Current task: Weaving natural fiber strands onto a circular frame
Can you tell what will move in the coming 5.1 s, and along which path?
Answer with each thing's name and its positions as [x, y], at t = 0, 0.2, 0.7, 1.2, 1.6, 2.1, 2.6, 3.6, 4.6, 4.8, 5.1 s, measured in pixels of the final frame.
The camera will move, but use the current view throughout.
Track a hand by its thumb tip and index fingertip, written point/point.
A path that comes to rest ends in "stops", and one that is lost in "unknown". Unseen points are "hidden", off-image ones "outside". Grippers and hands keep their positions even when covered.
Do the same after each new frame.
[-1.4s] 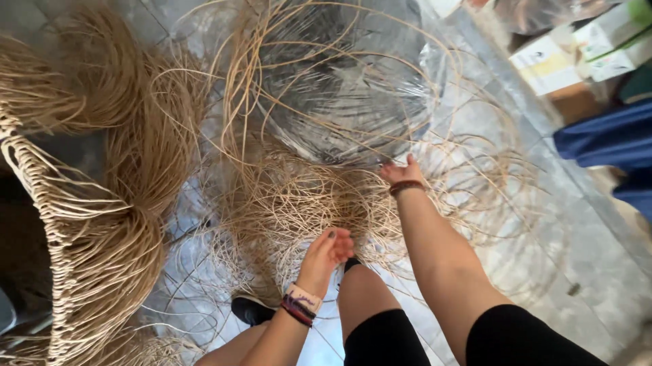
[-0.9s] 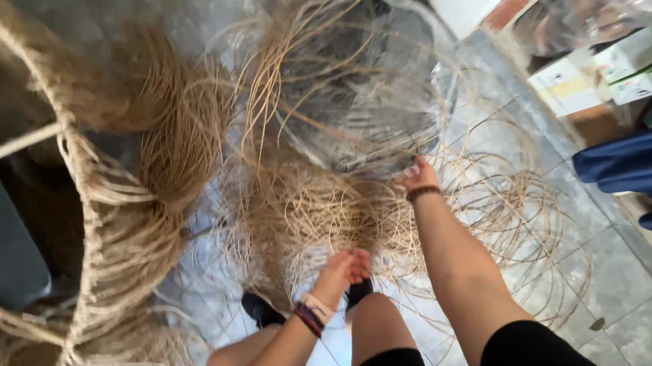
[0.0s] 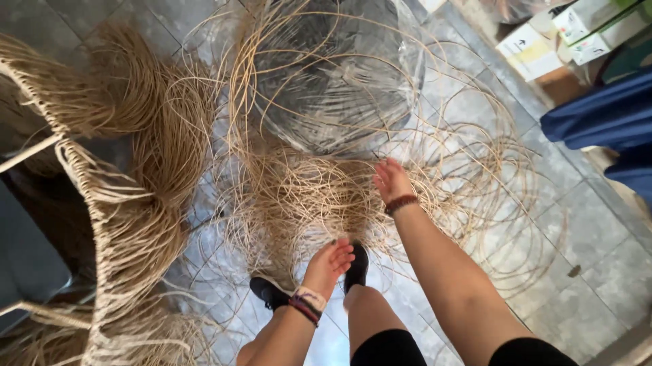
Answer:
long tan fiber strand: hidden [380, 118] [359, 213] [410, 321] [397, 339] [426, 353] [421, 353] [406, 321] [399, 351] [401, 352] outside
left hand: [336, 242]/[347, 240] [330, 230]/[341, 228] [345, 208]/[369, 213] [408, 344]/[415, 360] [325, 240]/[345, 244] outside [363, 267]/[368, 274] [407, 304]/[419, 315] [286, 313]/[326, 289] [367, 364]/[387, 363] outside
right hand: [386, 163]/[390, 158] [381, 128]/[381, 127] [366, 205]/[365, 206] [408, 279]/[367, 282] outside [388, 285]/[368, 291] outside [403, 345]/[391, 320] outside [451, 332]/[403, 344] [453, 351]/outside

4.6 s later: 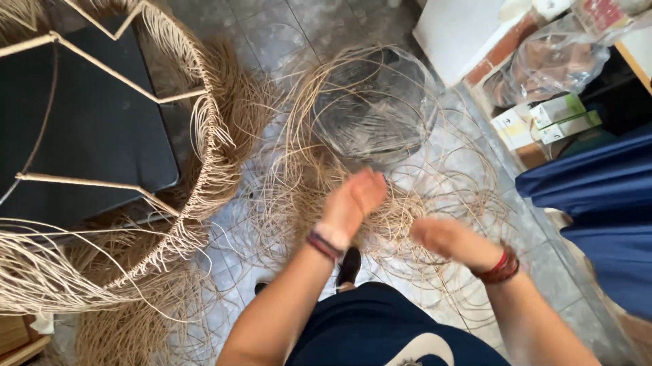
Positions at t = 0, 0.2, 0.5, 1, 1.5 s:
long tan fiber strand: [399, 208] [400, 212] [409, 200] [421, 209] [385, 204]
left hand: [351, 177]/[372, 171] [385, 205]/[394, 206] [378, 206]/[394, 200] [388, 244]/[400, 251] [363, 157]/[381, 161]
right hand: [426, 231]/[412, 236] [425, 212]/[399, 219] [425, 191]/[421, 204] [440, 160]/[421, 161] [405, 235]/[401, 251]

